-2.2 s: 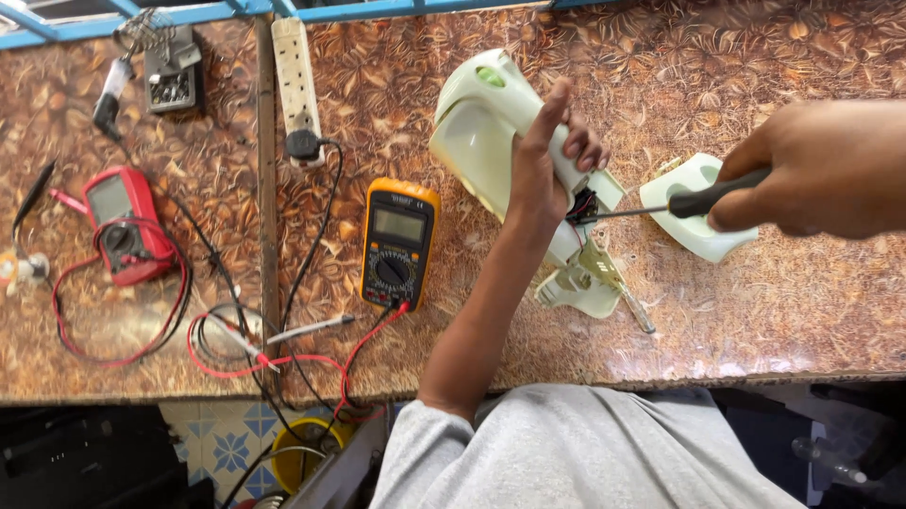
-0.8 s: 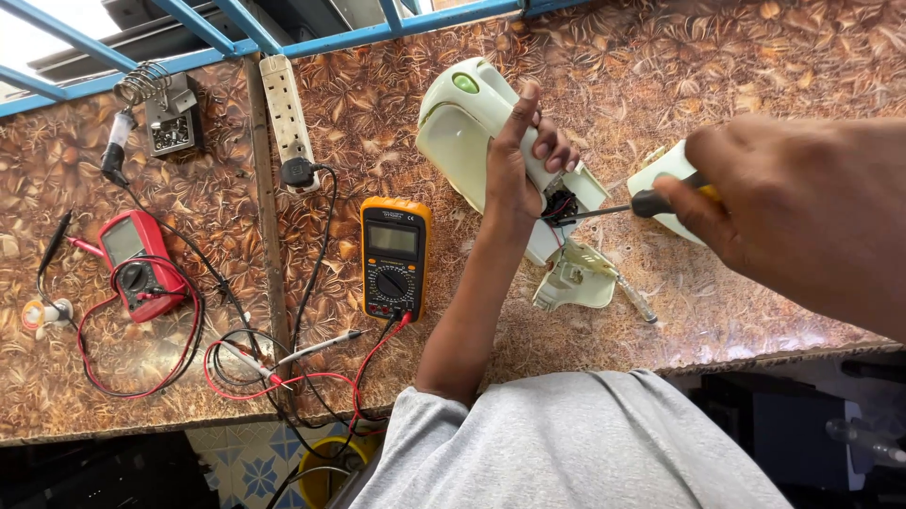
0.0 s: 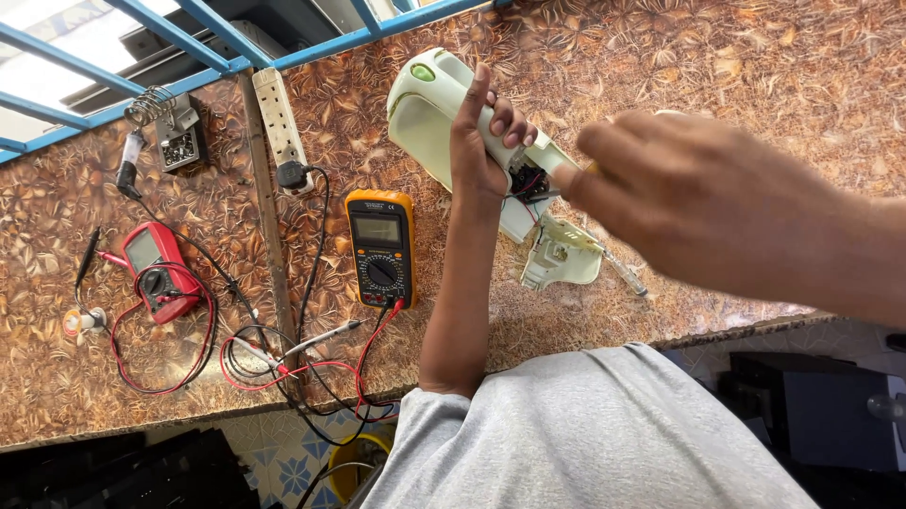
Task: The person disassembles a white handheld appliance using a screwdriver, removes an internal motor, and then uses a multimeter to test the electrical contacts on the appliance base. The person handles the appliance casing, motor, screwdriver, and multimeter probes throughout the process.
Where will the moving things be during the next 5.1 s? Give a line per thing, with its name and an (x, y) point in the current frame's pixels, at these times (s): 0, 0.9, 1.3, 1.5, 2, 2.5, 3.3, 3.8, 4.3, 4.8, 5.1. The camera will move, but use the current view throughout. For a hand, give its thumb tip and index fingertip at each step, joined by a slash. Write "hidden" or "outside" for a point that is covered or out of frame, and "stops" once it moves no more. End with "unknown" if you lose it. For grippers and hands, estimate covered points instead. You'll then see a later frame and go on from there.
white plastic appliance body: (464, 131) (460, 127) (457, 124) (455, 127) (457, 127) (458, 124) (478, 109) (481, 110) (470, 119) stops
black and yellow screwdriver: (583, 178) (565, 176) (580, 148) (571, 155) (580, 166) (587, 149) (598, 158) (619, 150) (612, 154) (604, 147) (608, 143)
black motor assembly with wires: (528, 180) (527, 176) (522, 175) (520, 175) (522, 175) (525, 174) (538, 164) (536, 169) (535, 174) stops
left hand: (486, 70)/(489, 100) (488, 62)/(492, 84) (487, 62)/(490, 93) (486, 64)/(491, 90) (491, 64)/(493, 90) stops
right hand: (603, 209)/(582, 181) (583, 190)/(562, 156) (595, 185)/(542, 145) (579, 198)/(553, 120) (613, 182)/(556, 152) (591, 187)/(571, 125) (592, 156)/(591, 143) (598, 178)/(576, 132) (594, 188)/(571, 150) (597, 204)/(568, 136) (620, 169)/(582, 152)

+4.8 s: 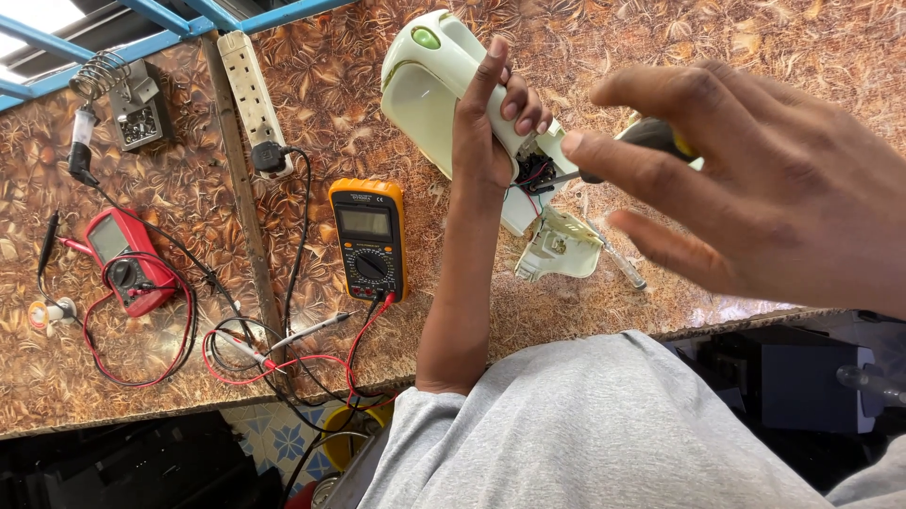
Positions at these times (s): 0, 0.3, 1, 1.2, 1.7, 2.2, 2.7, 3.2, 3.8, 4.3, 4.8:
white plastic appliance body: (464, 109) (464, 108) (459, 127) (461, 128) (468, 131) (461, 131) (458, 133) (453, 135) stops
black and yellow screwdriver: (623, 153) (627, 149) (771, 163) (726, 206) (700, 225) (687, 221) (690, 222) (683, 230) (688, 232) (688, 232) (707, 237)
black motor assembly with wires: (535, 173) (534, 172) (513, 190) (511, 191) (515, 193) (510, 195) (507, 196) (503, 198) stops
left hand: (503, 46)/(503, 78) (500, 45)/(502, 76) (461, 92)/(461, 121) (460, 94)/(459, 123) (459, 96)/(459, 126) (453, 99)/(456, 126) (447, 104)/(450, 129) (443, 106)/(446, 133) (440, 100)/(447, 123) (438, 103)/(444, 126) (450, 99)/(453, 126)
right hand: (615, 224)/(589, 151) (644, 186)/(604, 170) (868, 145)/(869, 130) (804, 213)/(815, 202) (761, 238)/(767, 231) (748, 231)/(754, 226) (748, 233)/(756, 226) (731, 230)/(727, 222) (582, 206)/(581, 199) (593, 196)/(592, 197) (741, 264)/(745, 239)

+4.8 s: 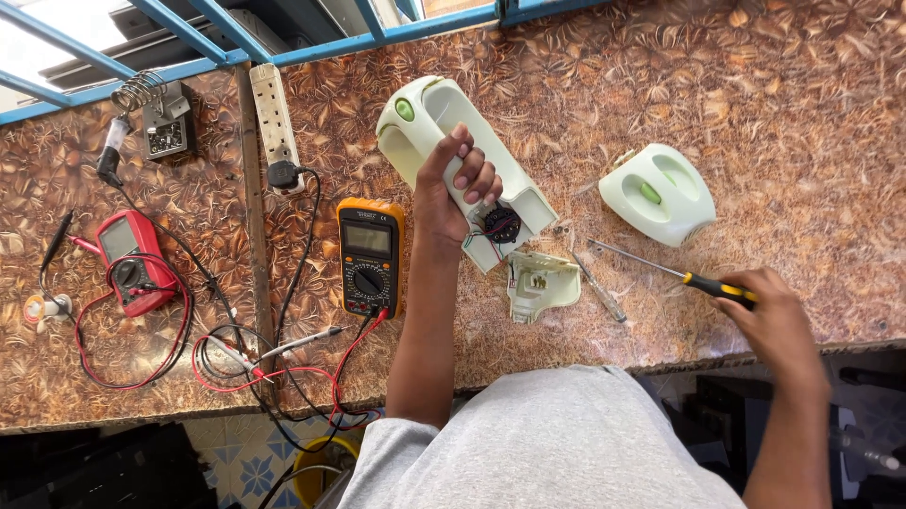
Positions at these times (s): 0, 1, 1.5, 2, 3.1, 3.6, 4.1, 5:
black and yellow screwdriver: (685, 277) (615, 204) (590, 223) (576, 211) (577, 202) (599, 204) (601, 188) (592, 191)
black motor assembly with wires: (501, 225) (501, 221) (504, 220) (517, 212) stops
left hand: (462, 131)/(462, 154) (480, 119)/(476, 142) (501, 112)/(495, 130) (507, 97)/(510, 110) (508, 100)/(511, 108) (509, 101)/(498, 129) stops
right hand: (715, 304)/(720, 282) (652, 197)/(705, 160) (604, 236)/(672, 209) (614, 279)/(572, 216) (608, 248)/(584, 220) (642, 195)/(620, 176) (650, 248)/(603, 175) (653, 219)/(613, 157)

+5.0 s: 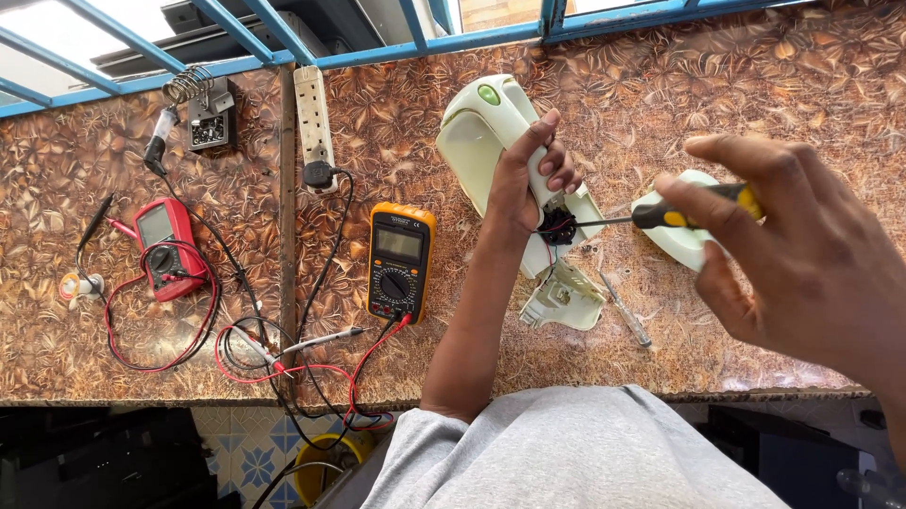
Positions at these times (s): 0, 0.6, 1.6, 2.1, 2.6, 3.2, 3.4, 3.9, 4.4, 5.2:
black and yellow screwdriver: (651, 215) (664, 219) (670, 226) (671, 228) (679, 221) (729, 229) (771, 232) (704, 303) (690, 300) (695, 301)
left hand: (555, 120)/(546, 139) (555, 120)/(542, 144) (556, 121)/(545, 143) (557, 120)/(543, 146) (558, 119)/(544, 145) (558, 124)/(547, 141) (552, 124)/(544, 149) (553, 129)/(546, 153) (545, 135)/(539, 159) (543, 121)/(542, 149)
right hand: (710, 246)/(677, 182) (738, 240)/(696, 221) (730, 248)/(709, 192) (736, 252)/(701, 220) (703, 250)/(741, 193) (786, 233)/(791, 221) (868, 241)/(864, 231) (756, 332)/(765, 328) (735, 329)/(741, 309) (558, 253)/(575, 212)

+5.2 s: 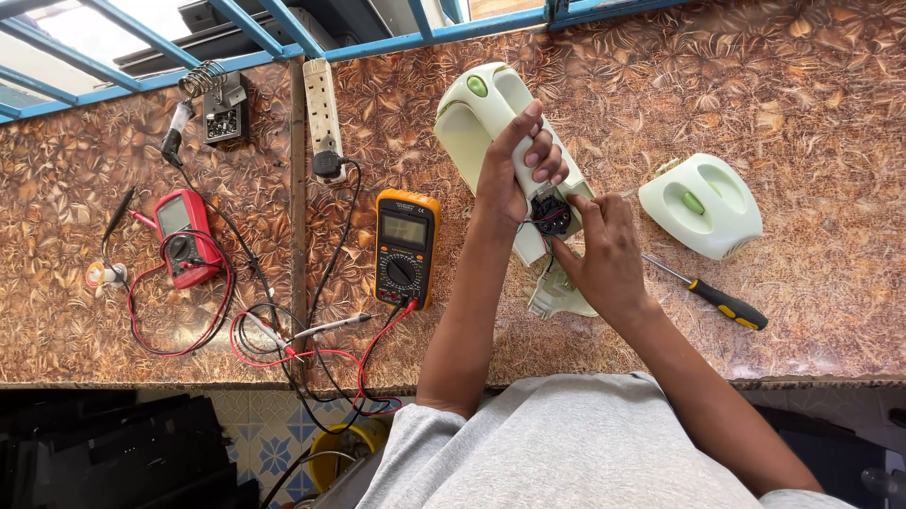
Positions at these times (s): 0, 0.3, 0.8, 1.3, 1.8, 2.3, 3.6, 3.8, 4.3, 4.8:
white plastic appliance body: (510, 156) (511, 153) (509, 150) (509, 149) (506, 143) (504, 141) (496, 143) (496, 144) (496, 141) (516, 135)
left hand: (534, 104)/(535, 132) (538, 100)/(539, 129) (542, 97)/(540, 127) (535, 95)/(551, 110) (554, 202)/(512, 163) (538, 200)/(523, 171) (538, 201)/(515, 190) (540, 200)/(515, 189) (538, 201)/(520, 186) (546, 199)/(537, 163)
right hand: (554, 238)/(570, 196) (554, 235)/(570, 202) (543, 228)/(565, 189) (545, 222)/(565, 193) (547, 222)/(558, 200) (544, 224)/(554, 200) (537, 231)/(545, 206) (539, 231)/(546, 203) (541, 232)/(546, 203) (553, 229)/(559, 197)

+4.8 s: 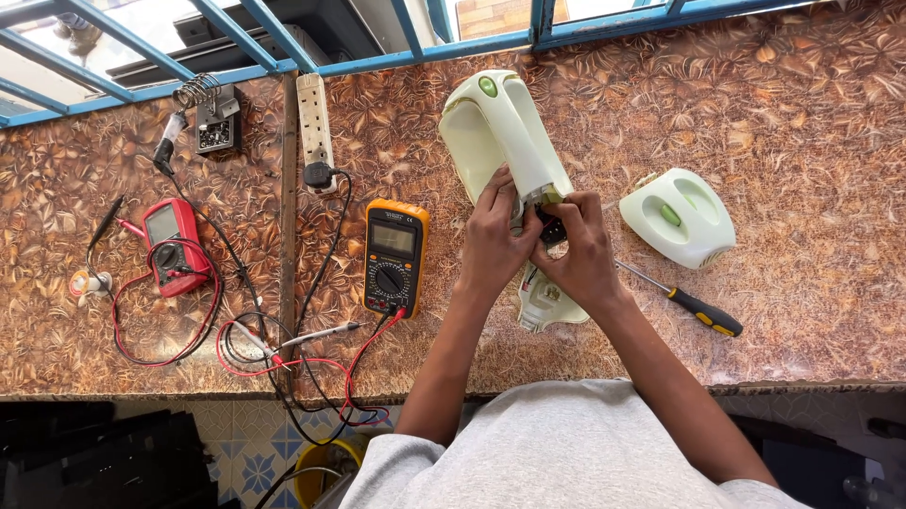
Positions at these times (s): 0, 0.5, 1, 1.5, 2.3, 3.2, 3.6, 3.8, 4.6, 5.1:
white plastic appliance body: (503, 148) (497, 151) (494, 171) (483, 175) (448, 165) (445, 178) stops
black motor assembly with wires: (552, 226) (552, 233) (617, 253) (587, 271) (514, 312) (492, 331) (473, 337) (492, 335) stops
test probe with black lead: (320, 334) (320, 334) (320, 334) (320, 334) (320, 334) (320, 334) (320, 334) (320, 333) (275, 352) (545, 342)
test probe with red lead: (256, 341) (256, 341) (256, 341) (256, 341) (256, 341) (256, 341) (256, 341) (248, 336) (188, 381) (506, 400)
left hand: (532, 210)/(523, 175) (528, 205)/(520, 191) (511, 218)/(502, 199) (494, 220)/(484, 202) (457, 209)/(451, 198) (334, 330)/(332, 319) (254, 378)/(240, 354) (276, 361)/(271, 345) (220, 396)/(209, 377) (482, 423)/(493, 395)
right hand: (538, 238)/(544, 208) (542, 247)/(545, 212) (633, 274)/(628, 245) (602, 290)/(590, 266) (534, 324)/(513, 304) (511, 359)/(490, 327) (483, 355)/(462, 342) (456, 375)/(436, 369) (470, 385)/(452, 380) (495, 345)/(513, 360)

